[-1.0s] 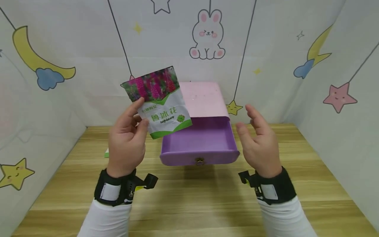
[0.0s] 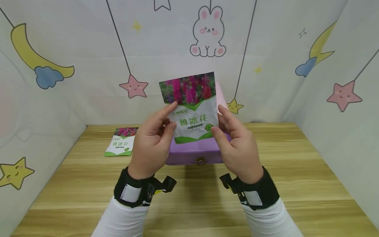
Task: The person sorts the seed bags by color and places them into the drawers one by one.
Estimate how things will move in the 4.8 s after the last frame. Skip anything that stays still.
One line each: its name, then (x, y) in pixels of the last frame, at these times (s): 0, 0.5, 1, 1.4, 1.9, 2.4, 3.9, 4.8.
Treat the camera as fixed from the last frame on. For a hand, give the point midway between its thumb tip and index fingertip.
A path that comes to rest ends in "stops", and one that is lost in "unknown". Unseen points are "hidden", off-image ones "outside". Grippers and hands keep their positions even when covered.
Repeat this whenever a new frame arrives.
lupine flower seed packet: (191, 108) (197, 113) (206, 111) (210, 111) (211, 116) (211, 125) (212, 136) (210, 135)
left hand: (173, 115) (178, 118) (174, 117) (167, 115) (167, 118) (164, 120) (153, 122) unknown
right hand: (211, 118) (212, 120) (221, 116) (222, 117) (222, 119) (222, 124) (222, 128) (218, 128)

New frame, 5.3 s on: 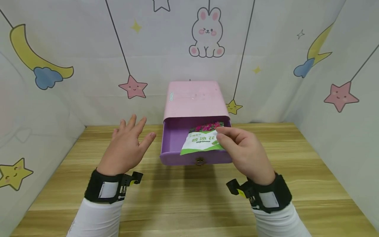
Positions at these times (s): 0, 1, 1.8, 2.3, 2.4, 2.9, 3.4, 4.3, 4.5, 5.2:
lupine flower seed packet: (203, 138) (203, 134) (201, 133) stops
right hand: (212, 133) (208, 135) (205, 133) (206, 132) (206, 131) (208, 128) (208, 128) (232, 122) (238, 120) (241, 122)

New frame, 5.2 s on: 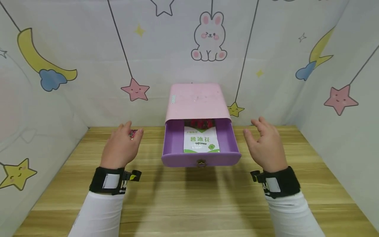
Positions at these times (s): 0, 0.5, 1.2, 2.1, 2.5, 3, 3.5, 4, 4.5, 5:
lupine flower seed packet: (132, 134) (132, 134) (132, 134) (127, 142) (128, 145) (128, 145) (126, 146) (128, 143) (126, 133) (126, 119)
left hand: (134, 125) (132, 131) (129, 142) (128, 152) (125, 153) (124, 153) (123, 150) (117, 149) (116, 140) (113, 127)

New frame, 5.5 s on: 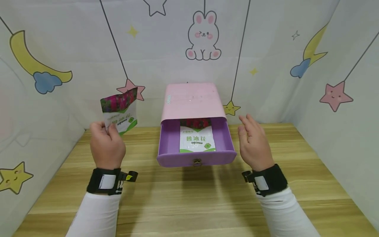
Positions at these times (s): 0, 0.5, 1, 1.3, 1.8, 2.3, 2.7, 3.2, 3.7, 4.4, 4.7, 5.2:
lupine flower seed packet: (120, 113) (122, 109) (131, 109) (141, 108) (152, 109) (165, 110) (177, 113) (190, 120) (198, 123) (196, 122) (201, 120) (210, 116)
left hand: (108, 123) (112, 120) (123, 121) (132, 121) (142, 121) (152, 123) (161, 125) (172, 129) (177, 132) (179, 131) (176, 129) (164, 122)
right hand: (236, 121) (235, 119) (234, 119) (231, 118) (230, 116) (226, 117) (218, 120) (209, 124) (205, 126) (205, 128) (208, 127) (216, 123)

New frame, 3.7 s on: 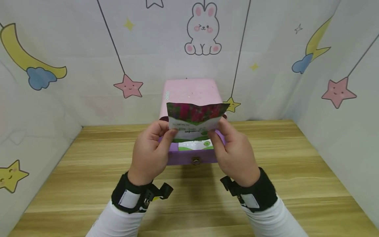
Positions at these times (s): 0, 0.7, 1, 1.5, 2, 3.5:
lupine flower seed packet: (196, 122) (195, 121) (199, 119) (209, 115) (215, 112) (224, 107)
left hand: (174, 131) (176, 131) (174, 128) (161, 121) (152, 119) (139, 122)
right hand: (203, 125) (204, 127) (207, 126) (216, 122) (221, 120) (233, 114)

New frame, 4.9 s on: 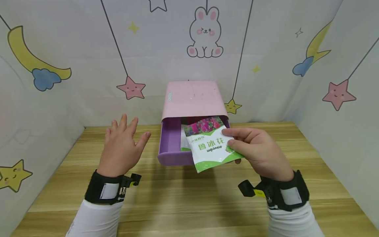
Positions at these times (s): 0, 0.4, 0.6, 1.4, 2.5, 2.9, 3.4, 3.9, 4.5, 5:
lupine flower seed packet: hidden (213, 143) (212, 142) (210, 138) (207, 136) (206, 134) (203, 133) (202, 133) stops

